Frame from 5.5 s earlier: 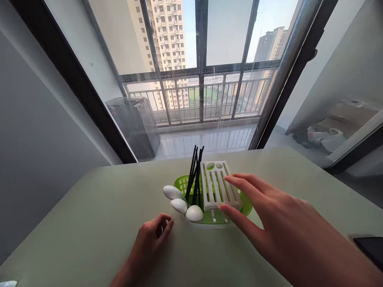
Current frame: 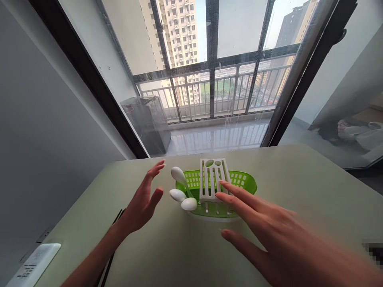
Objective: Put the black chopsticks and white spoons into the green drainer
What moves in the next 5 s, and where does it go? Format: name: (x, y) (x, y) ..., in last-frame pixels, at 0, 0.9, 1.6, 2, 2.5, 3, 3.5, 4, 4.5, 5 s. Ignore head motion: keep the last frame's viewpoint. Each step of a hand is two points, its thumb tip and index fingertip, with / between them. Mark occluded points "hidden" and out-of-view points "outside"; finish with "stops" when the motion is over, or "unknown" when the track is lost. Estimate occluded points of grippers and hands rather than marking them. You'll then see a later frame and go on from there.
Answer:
bunch of white spoons: (182, 193) (190, 202) (179, 182) (155, 212) (130, 242) (131, 250) (131, 250) (134, 248) stops
green drainer with white rack: (216, 190) (216, 190) (216, 190) (216, 190) (216, 190) (216, 190) (216, 190) (216, 190) (216, 190) (205, 185)
left hand: (162, 190)/(164, 167) (202, 216)/(201, 197) (180, 181)/(177, 177) unknown
right hand: (230, 228)/(216, 197) (229, 226)/(215, 196) (229, 223)/(215, 195) (229, 223)/(217, 194) (228, 223)/(216, 194) (227, 225)/(216, 193) (230, 227)/(218, 196) (229, 228)/(217, 196) (240, 233)/(226, 197) unknown

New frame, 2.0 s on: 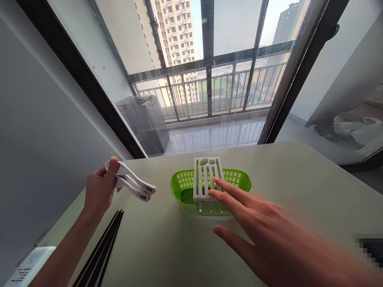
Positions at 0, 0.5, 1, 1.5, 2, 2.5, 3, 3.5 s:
bunch of white spoons: (148, 213) (124, 244) (126, 252) stops
green drainer with white rack: (210, 189) (210, 189) (210, 189) (210, 189) (210, 189) (210, 189) (199, 185) (139, 176)
right hand: (221, 223)/(209, 194) (220, 223)/(209, 194) (219, 225)/(209, 193) (221, 227)/(210, 196) (221, 228)/(209, 196) (231, 233)/(218, 197) unknown

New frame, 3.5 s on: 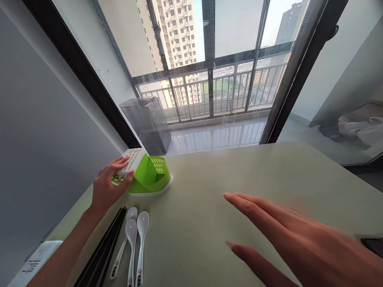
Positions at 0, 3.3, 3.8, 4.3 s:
left hand: (132, 171)/(128, 165) (226, 243)/(232, 262) unknown
right hand: (243, 238)/(222, 197) (171, 234)/(173, 239) (171, 234)/(174, 240) (171, 235)/(172, 242)

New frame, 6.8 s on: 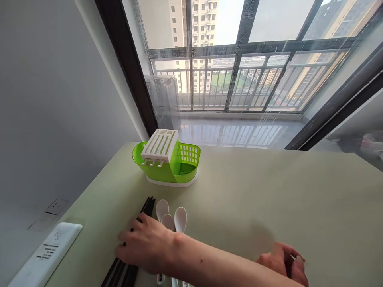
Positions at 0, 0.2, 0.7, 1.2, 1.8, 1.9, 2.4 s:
left hand: (308, 266)/(304, 265) (300, 261)/(301, 263) (300, 264)/(304, 264) (305, 267)/(305, 266) stops
right hand: (133, 254)/(131, 256) (132, 252)/(132, 255) (124, 252)/(126, 256) (123, 254)/(127, 257) (136, 254)/(135, 246) (139, 259)/(136, 248) (131, 246)/(132, 250)

